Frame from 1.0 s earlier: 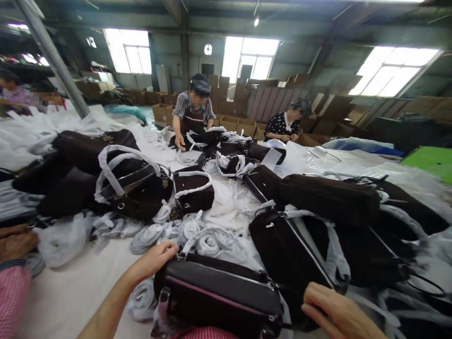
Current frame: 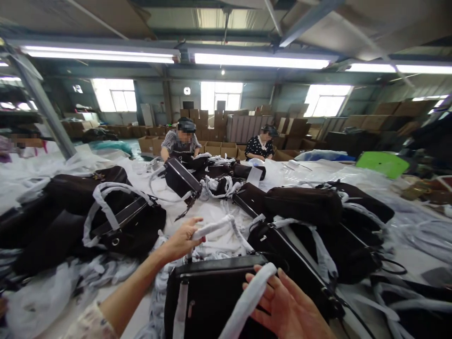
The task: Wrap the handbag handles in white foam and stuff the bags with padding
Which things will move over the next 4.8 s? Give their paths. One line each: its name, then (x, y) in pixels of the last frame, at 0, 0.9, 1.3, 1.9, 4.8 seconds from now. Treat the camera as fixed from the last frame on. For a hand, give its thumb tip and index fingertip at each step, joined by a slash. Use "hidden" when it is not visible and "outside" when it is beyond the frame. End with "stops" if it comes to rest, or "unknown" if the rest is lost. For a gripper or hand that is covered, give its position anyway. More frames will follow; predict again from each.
black handbag with wrapped handles: (215, 297) (207, 331) (205, 314) (212, 280) (136, 218)
left hand: (204, 249)/(206, 246) (202, 255)/(216, 269) (195, 251)/(207, 246) (206, 234)/(197, 231) (202, 202)/(195, 212)
right hand: (278, 268)/(255, 264) (238, 185)/(212, 207) unknown

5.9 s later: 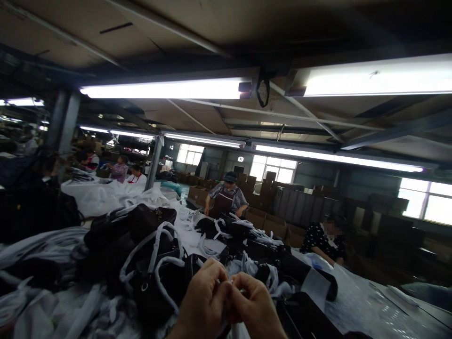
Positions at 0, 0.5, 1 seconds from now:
small white sticker: (230, 282) (230, 280) (238, 289)
left hand: (228, 282)/(225, 294) (226, 290)/(229, 307) (232, 293)/(235, 304)
right hand: (220, 280)/(232, 299) (232, 283)/(231, 296) (237, 285)/(238, 285)

